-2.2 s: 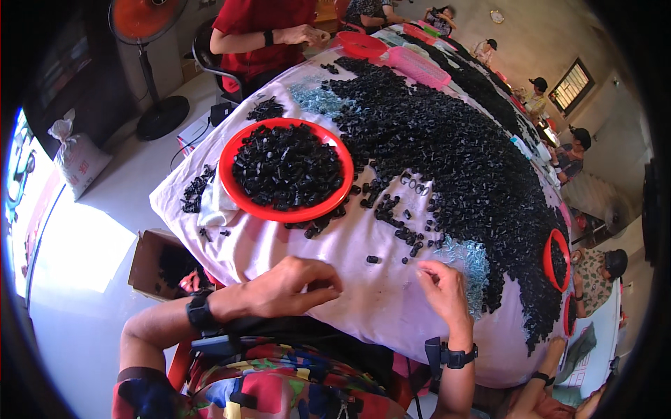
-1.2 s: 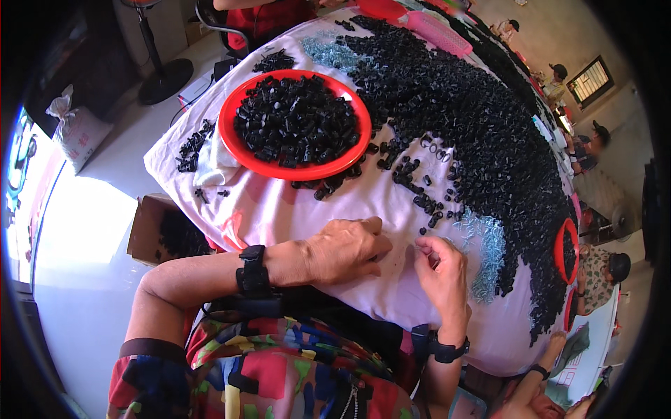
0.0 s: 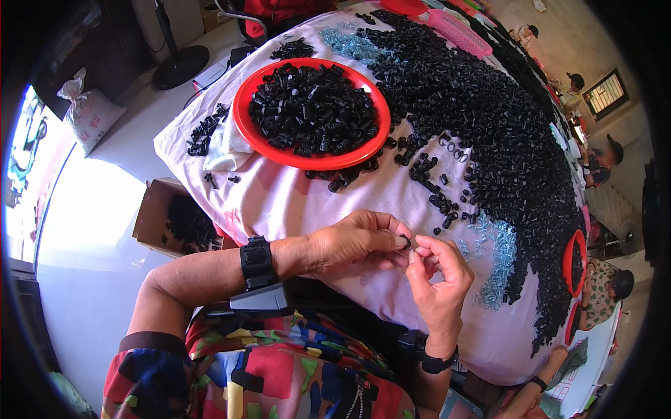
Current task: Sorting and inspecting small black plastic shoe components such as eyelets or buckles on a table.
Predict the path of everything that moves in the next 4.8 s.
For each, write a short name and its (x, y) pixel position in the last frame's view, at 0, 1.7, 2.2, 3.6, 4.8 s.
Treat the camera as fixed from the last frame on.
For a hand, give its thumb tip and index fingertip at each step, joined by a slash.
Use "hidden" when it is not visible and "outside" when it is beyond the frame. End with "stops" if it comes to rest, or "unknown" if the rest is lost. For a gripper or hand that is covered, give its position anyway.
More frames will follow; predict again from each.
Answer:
small black plastic piece: (405, 242) (402, 224) (404, 228) (403, 231) (408, 228)
small black plastic insert: (436, 230) hidden (412, 228) (410, 231) hidden
left hand: (404, 242)/(411, 240) (396, 221)/(408, 222) (398, 224)/(410, 223) (399, 237)/(403, 233) (403, 228)/(405, 233)
right hand: (414, 255)/(419, 238) (435, 215)/(437, 209) (410, 234)/(412, 220) (412, 235)/(414, 229) (394, 245)/(409, 214)

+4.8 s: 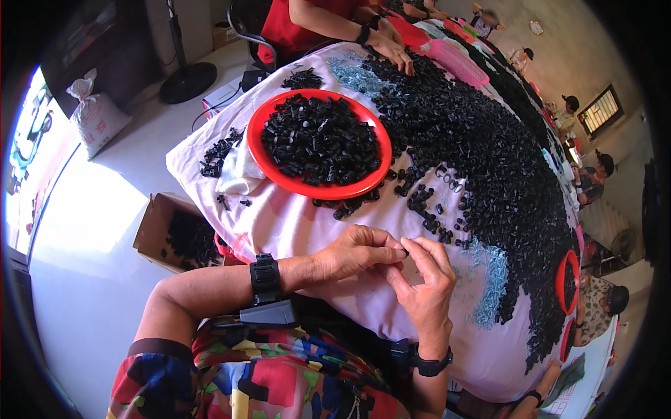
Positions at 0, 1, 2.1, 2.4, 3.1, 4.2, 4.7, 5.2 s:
left hand: (400, 253)/(402, 258) (400, 253)/(406, 264) (398, 249)/(407, 270) (397, 252)/(401, 260) (397, 243)/(404, 260) (361, 271)/(357, 263) (420, 241)/(427, 234) (408, 250)/(417, 245)
right hand: (392, 268)/(406, 240) (394, 265)/(405, 236) (396, 262)/(405, 243) (396, 262)/(407, 236) (398, 260)/(410, 243) (448, 268)/(449, 261) (431, 274)/(431, 270) (431, 259)/(432, 251)

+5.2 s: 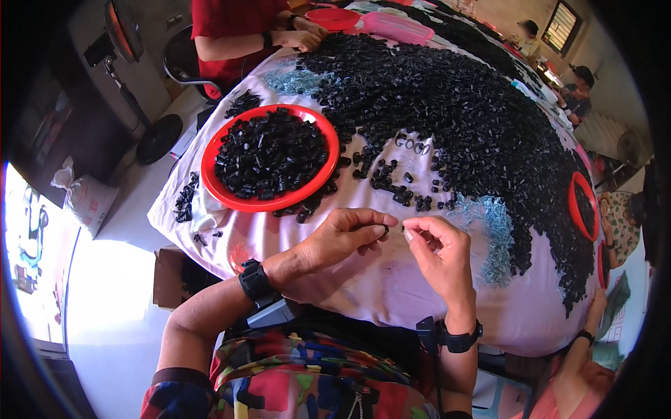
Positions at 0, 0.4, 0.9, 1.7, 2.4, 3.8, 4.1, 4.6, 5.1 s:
small black plastic piece: (385, 229) (381, 230) (385, 231) (377, 226) (381, 239) (378, 241) stops
small black plastic insert: (405, 229) (405, 229) (405, 229) (405, 229) (387, 237) (383, 241) (384, 239) (385, 240) (383, 245)
left hand: (382, 232)/(393, 224) (370, 227)/(382, 227) (372, 229)/(387, 228) (366, 226)/(386, 228) (373, 239)/(385, 234) (374, 245)/(381, 239) (375, 246)/(382, 240) (375, 246)/(382, 241) (376, 252)/(381, 246)
right hand: (409, 233)/(407, 225) (395, 238)/(394, 228) (397, 236)/(391, 223) (420, 226)/(415, 211) (392, 238)/(384, 226) (388, 242)/(383, 232) (388, 241)/(384, 231) (388, 242)/(382, 230) (388, 247)/(387, 239)

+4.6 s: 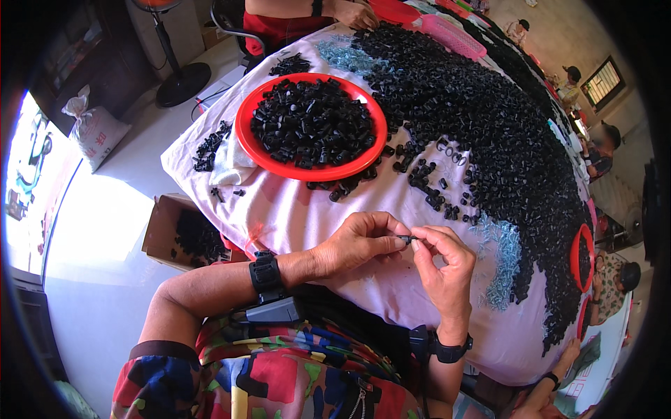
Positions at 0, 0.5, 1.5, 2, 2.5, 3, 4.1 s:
right hand: (416, 241)/(415, 229) (415, 246)/(416, 238) (414, 246)/(415, 239) (402, 253)/(409, 228) (397, 251)/(407, 221) (407, 249)/(416, 222) (403, 249)/(410, 223)

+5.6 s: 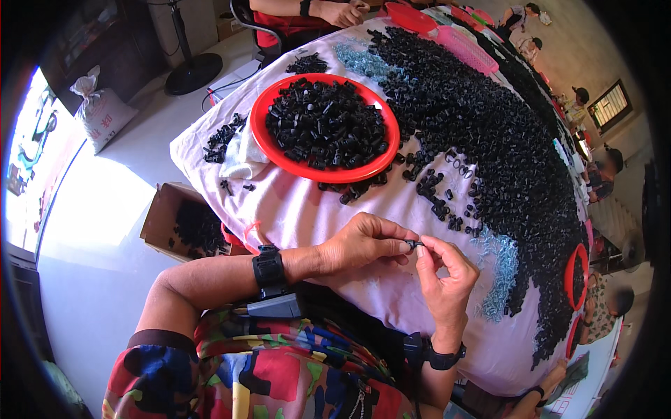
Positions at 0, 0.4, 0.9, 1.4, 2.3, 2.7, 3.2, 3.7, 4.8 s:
left hand: (406, 247)/(416, 241) (406, 249)/(414, 246) (403, 255)/(407, 252) (401, 259)/(404, 252) (412, 244)/(415, 248) (409, 244)/(418, 259) (413, 239)/(424, 258) (411, 235)/(413, 251) (358, 133)/(370, 133)
right hand: (423, 249)/(425, 236) (421, 252)/(423, 242) (417, 258)/(420, 252) (416, 256)/(416, 249) (401, 259)/(416, 228) (412, 255)/(421, 230) (411, 255)/(419, 230) (410, 254)/(419, 229) (459, 247)/(462, 237)

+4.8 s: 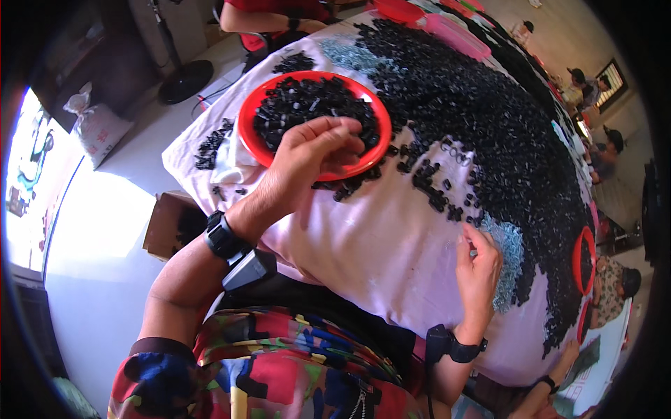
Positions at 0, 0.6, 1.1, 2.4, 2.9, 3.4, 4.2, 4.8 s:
small black plastic piece: hidden hidden (422, 232) (412, 242) stops
left hand: (346, 130)/(359, 128) (423, 219)/(431, 208) (412, 241)/(414, 229) (406, 239)/(412, 234) (406, 236)/(415, 239) stops
right hand: (462, 239)/(464, 228) (460, 241)/(460, 231) (444, 245)/(445, 239) (425, 252)/(429, 242) (429, 248)/(431, 235) (439, 247)/(436, 234) (448, 238)/(445, 216) (439, 236)/(436, 220)

